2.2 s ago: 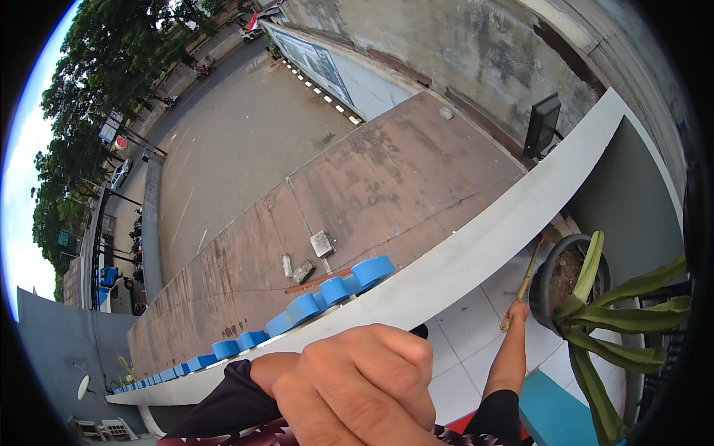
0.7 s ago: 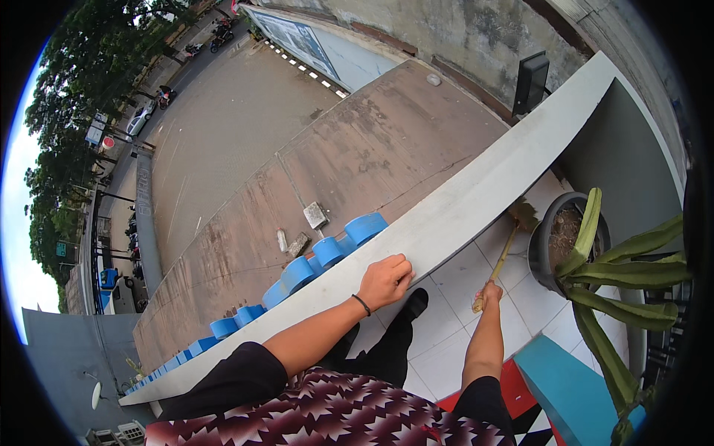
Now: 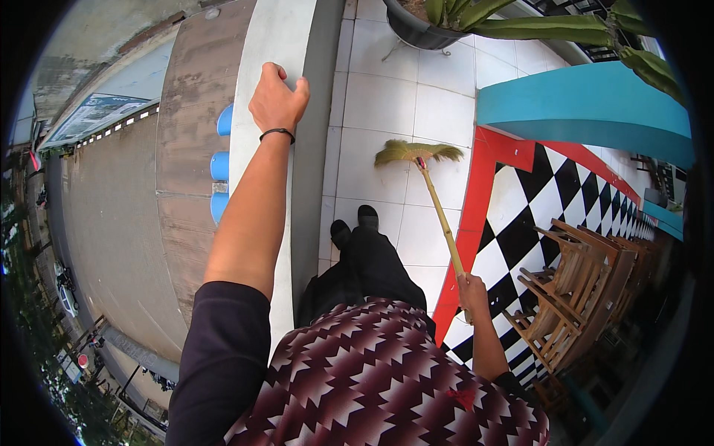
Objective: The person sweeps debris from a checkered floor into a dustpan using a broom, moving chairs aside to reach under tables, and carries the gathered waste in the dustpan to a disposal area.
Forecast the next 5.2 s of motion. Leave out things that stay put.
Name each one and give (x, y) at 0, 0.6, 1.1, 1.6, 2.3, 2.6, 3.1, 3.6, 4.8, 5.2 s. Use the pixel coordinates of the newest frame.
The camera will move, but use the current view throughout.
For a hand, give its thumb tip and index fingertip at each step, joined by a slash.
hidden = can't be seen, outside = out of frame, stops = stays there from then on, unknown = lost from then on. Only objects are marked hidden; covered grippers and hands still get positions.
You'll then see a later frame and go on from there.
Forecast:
grass broom with bamboo handle: (436, 204) (379, 170) (458, 260) (380, 198) (441, 295) (379, 255) (416, 294) (384, 261) (363, 315) (419, 322)
left hand: (299, 80)/(279, 78) (303, 68)/(271, 72) (304, 65)/(274, 57) (294, 260)/(253, 250) (283, 255)/(247, 246) (279, 252)/(247, 242) (289, 249)/(250, 237) (296, 304)/(251, 298) (292, 298)/(243, 294) (291, 301)/(242, 297)
right hand: (462, 271)/(461, 281) (397, 211)/(401, 221) (482, 324)/(482, 329) (392, 235)/(395, 243) (473, 347)/(476, 349) (394, 307)/(398, 309) (430, 331)/(433, 335) (397, 295)/(397, 305) (396, 353)/(402, 351) (444, 359)/(452, 359)

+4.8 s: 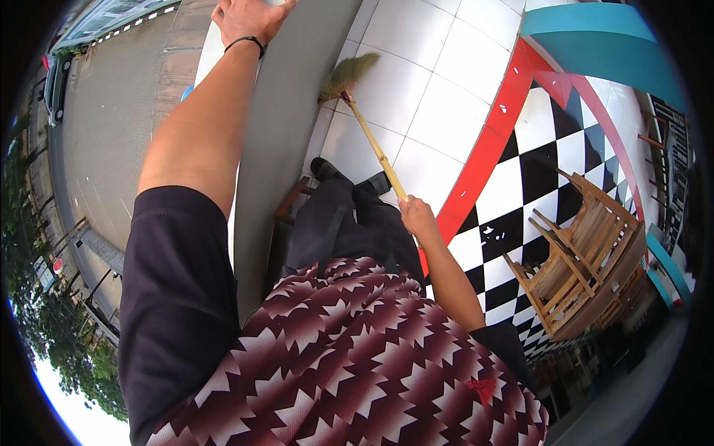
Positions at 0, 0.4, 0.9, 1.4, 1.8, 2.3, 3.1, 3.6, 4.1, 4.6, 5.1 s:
grass broom with bamboo handle: (366, 129) (436, 171) (491, 212) (452, 192) (353, 143) (434, 178) (413, 153) (431, 166) (414, 143) (391, 124) (469, 185)
right hand: (401, 200)/(408, 205) (463, 235)/(472, 241) (495, 256)/(498, 266) (473, 260)/(475, 265) (391, 204)/(403, 204) (461, 268)/(472, 266) (462, 250)/(470, 249) (486, 263)/(492, 254) (451, 202)/(459, 206) (422, 197)/(429, 198) (467, 250)/(468, 256)

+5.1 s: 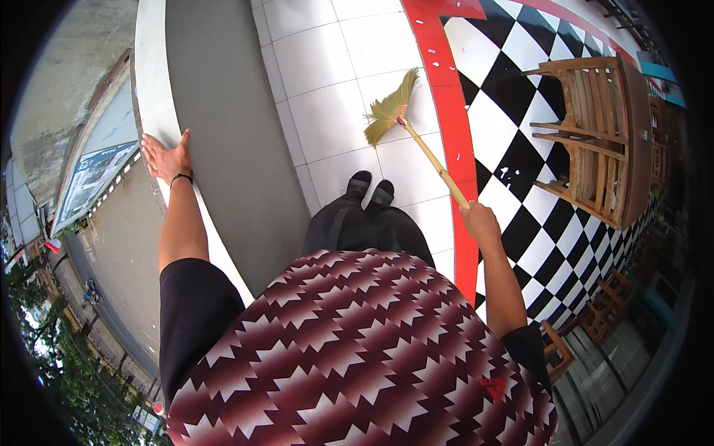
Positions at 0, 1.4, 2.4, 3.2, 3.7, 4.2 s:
grass broom with bamboo handle: (426, 152) (549, 296) (594, 296) (626, 260) (645, 241) (655, 222)
left hand: (187, 131)/(144, 135) (645, 290)/(640, 305) unknown
right hand: (463, 208)/(470, 213) (536, 316)/(527, 320) (593, 306)/(588, 313) (624, 268)/(621, 271) (642, 248)/(640, 252) (651, 237)/(650, 238)

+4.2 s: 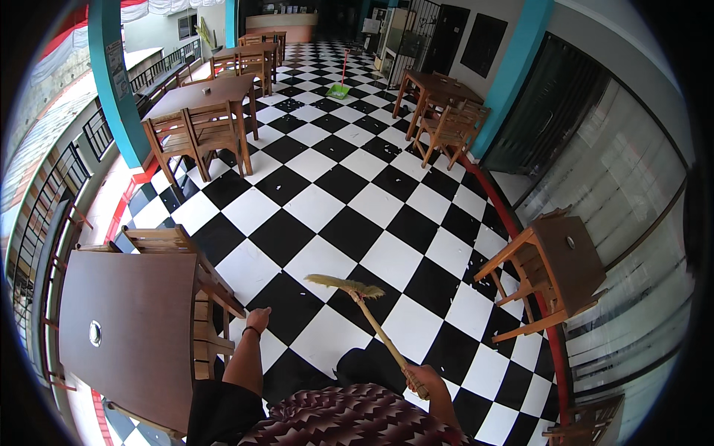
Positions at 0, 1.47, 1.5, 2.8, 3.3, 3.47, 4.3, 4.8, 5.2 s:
grass broom with bamboo handle: (376, 327) (394, 128) (393, 124) (401, 84) (393, 72) (392, 68) (365, 63) (343, 68) (329, 77)
green dustpan with orange handle: (339, 89) (339, 89) (339, 89) (339, 89) (339, 89) (339, 89) (368, 83) (366, 80) (363, 80)
left hand: (293, 319)/(294, 322) (349, 108)/(349, 112) (346, 116)/(345, 120) (364, 90)/(362, 95) (368, 82)/(371, 88) (368, 81)/(375, 86) (373, 83)/(373, 82) (373, 78)/(374, 79) (371, 75)/(373, 75)
right hand: (422, 374)/(423, 384) (396, 135)/(396, 138) (397, 132)/(397, 134) (405, 85)/(405, 86) (402, 72)/(401, 75) (401, 68)/(401, 70) (373, 61)/(374, 62) (348, 65)/(350, 66) (336, 77)/(336, 77)

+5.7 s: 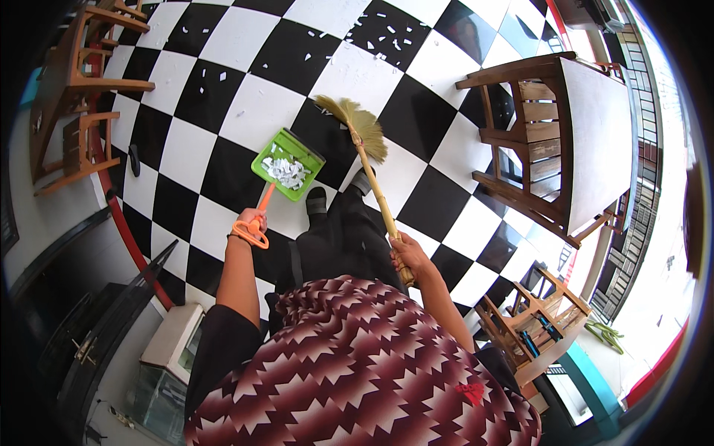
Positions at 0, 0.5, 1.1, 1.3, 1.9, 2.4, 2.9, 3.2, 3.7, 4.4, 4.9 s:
grass broom with bamboo handle: (371, 181) (419, 161) (327, 207) (317, 210) (293, 171) (283, 199) (318, 170) (310, 228) (206, 224) (307, 168) (388, 103)
green dustpan with orange handle: (287, 167) (281, 169) (274, 176) (273, 177) (274, 192) (271, 193) (275, 209) (273, 210) (274, 228) (286, 262) (271, 214)
left hand: (265, 210)/(262, 213) (248, 208)/(246, 213) (242, 207)/(245, 212) (242, 210)/(242, 217) (248, 226)/(259, 221) (247, 233)/(250, 239) (255, 246)/(259, 238) (254, 251)/(258, 246) (274, 300)/(279, 303) (285, 320)/(291, 318) (261, 285)/(266, 288)
right hand: (391, 240)/(390, 236) (417, 216)/(419, 217) (365, 257)/(371, 246) (372, 264)/(376, 251) (324, 205)/(330, 200) (357, 245)/(359, 231) (366, 225)/(370, 209) (362, 260)/(366, 247) (256, 231)/(256, 220) (367, 161)/(362, 152) (442, 122)/(437, 112)

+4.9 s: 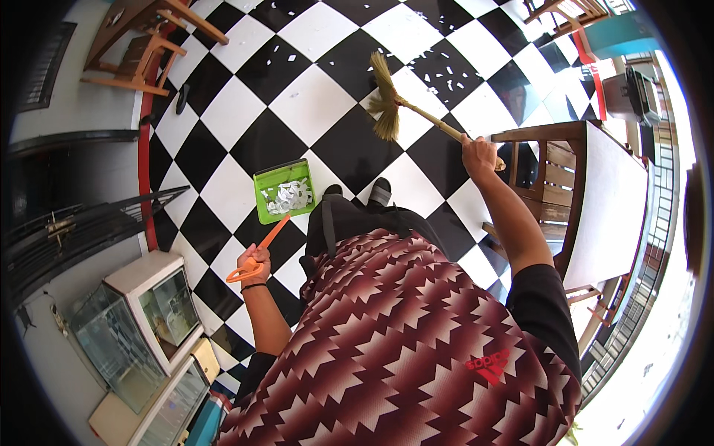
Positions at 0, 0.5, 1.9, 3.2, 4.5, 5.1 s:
grass broom with bamboo handle: (426, 116) (496, 123) (497, 136) (463, 121) (425, 107) (406, 82)
green dustpan with orange handle: (284, 193) (326, 126) (414, 88) (364, 70) (331, 77) (327, 80)
left hand: (252, 244)/(255, 249) (280, 160)/(281, 168) (381, 70)/(379, 74) (327, 74)/(327, 78) (301, 81)/(297, 84) (290, 88)/(288, 91)
right hand: (468, 145)/(467, 137) (511, 187)/(511, 185) (477, 172)/(479, 179) (451, 144)/(444, 151) (427, 148)/(430, 159) (443, 134)/(439, 147)

